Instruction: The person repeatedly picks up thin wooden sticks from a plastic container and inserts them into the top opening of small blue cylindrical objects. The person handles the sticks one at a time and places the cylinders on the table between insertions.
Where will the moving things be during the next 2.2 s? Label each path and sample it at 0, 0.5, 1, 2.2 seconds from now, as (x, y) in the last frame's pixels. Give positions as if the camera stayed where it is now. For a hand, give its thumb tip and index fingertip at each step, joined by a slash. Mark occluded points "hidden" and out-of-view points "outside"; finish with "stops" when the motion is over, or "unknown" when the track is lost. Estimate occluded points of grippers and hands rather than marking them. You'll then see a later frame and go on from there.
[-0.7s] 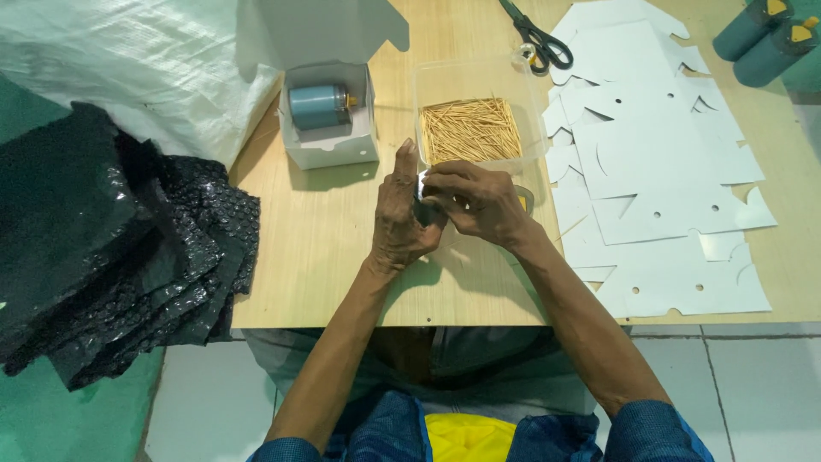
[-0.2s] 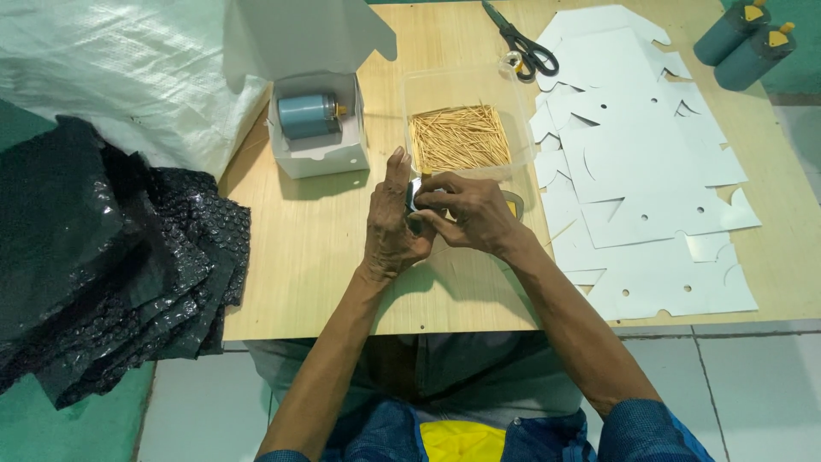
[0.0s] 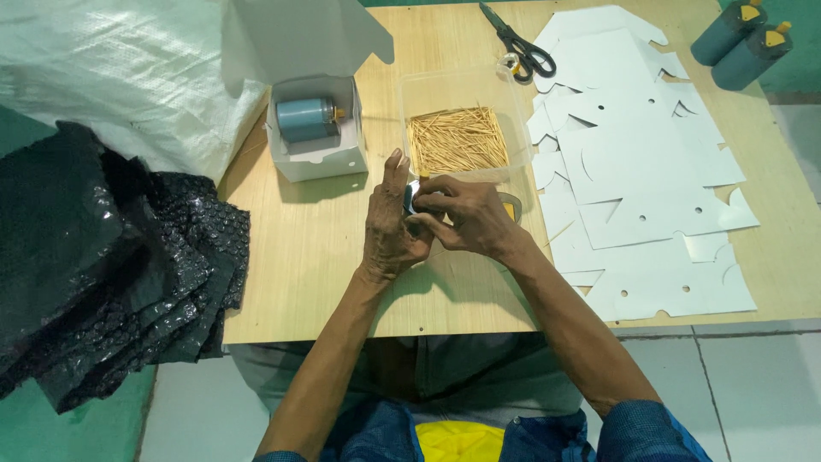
small blue cylinder: (414, 208) (423, 216) (433, 217) (452, 217)
left hand: (444, 211)/(406, 159) (445, 214)/(426, 165) (449, 220)/(426, 161) (470, 233)/(455, 181)
right hand: (415, 214)/(413, 206) (422, 205)/(422, 205) (434, 205)/(425, 198) (454, 198)/(458, 210)

